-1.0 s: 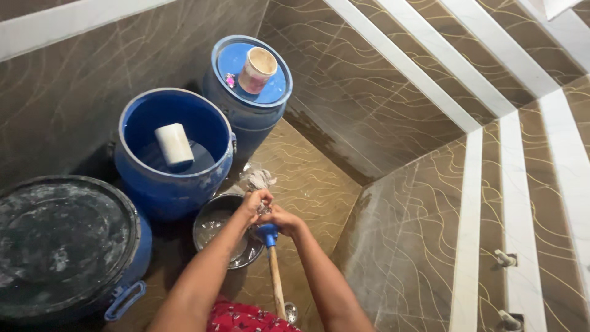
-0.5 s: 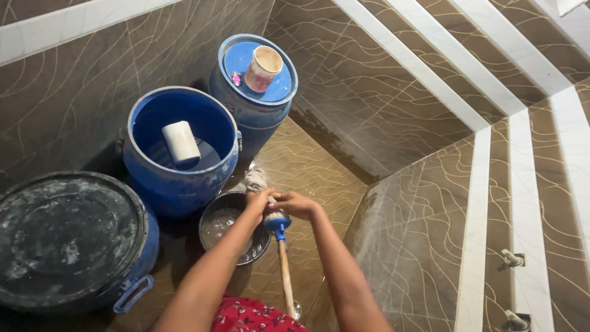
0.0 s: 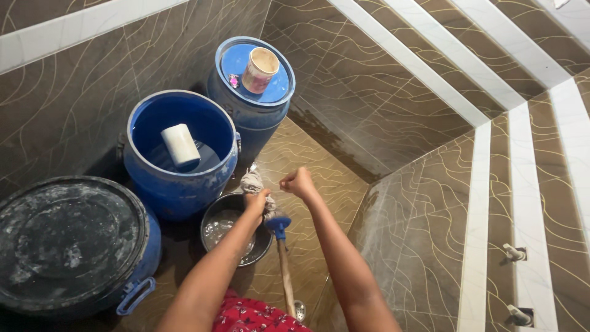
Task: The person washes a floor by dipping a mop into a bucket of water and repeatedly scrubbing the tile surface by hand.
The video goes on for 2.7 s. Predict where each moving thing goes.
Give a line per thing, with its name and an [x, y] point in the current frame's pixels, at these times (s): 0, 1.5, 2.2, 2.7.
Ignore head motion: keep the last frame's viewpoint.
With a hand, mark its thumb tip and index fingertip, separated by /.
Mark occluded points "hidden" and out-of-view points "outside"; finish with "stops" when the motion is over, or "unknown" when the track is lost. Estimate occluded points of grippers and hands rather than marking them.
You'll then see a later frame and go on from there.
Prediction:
mop with wooden handle and blue collar: [281, 249] [295, 240] [331, 214] [370, 163]
left hand: [269, 189]/[266, 191] [291, 214]/[292, 222] [300, 174]/[297, 179] [301, 158]/[311, 167]
right hand: [282, 185]/[282, 183] [282, 176]/[279, 187] [292, 172]/[293, 172] [308, 170]/[310, 165]

